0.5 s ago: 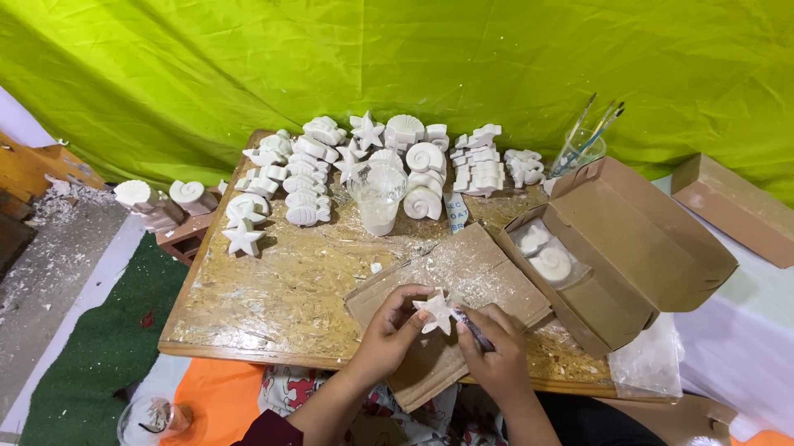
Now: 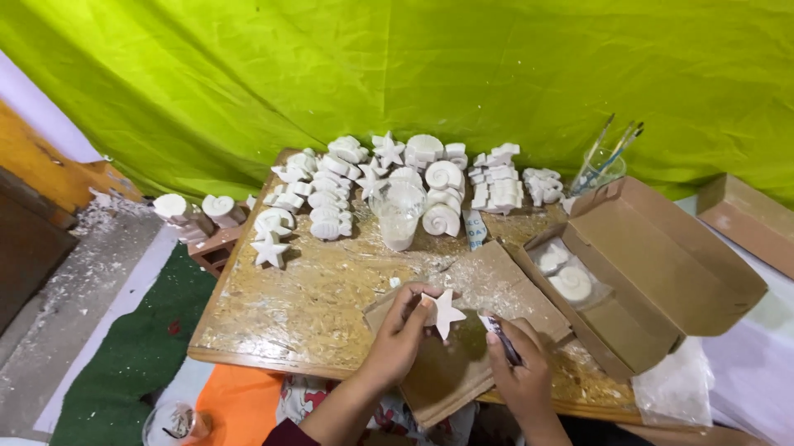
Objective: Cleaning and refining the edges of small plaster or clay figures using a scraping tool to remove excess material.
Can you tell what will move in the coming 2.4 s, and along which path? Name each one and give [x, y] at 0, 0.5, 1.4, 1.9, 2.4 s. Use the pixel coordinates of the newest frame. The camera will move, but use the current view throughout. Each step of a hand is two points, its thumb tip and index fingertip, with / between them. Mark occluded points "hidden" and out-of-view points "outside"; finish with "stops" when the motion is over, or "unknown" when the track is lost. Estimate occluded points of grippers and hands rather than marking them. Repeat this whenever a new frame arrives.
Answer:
white plaster starfish: [443, 313] [468, 279] [466, 244] [451, 241] [445, 248]
dark flat scraping tool: [501, 339] [512, 340] [502, 238] [485, 244] [476, 248]
left hand: [431, 302]/[441, 296] [467, 252]/[473, 262] [453, 240]/[464, 209] [436, 227]/[464, 221] [424, 224]/[462, 232]
right hand: [491, 340]/[487, 317] [502, 339]/[499, 317] [492, 242]/[487, 217] [474, 260]/[475, 235] [467, 256]/[463, 235]

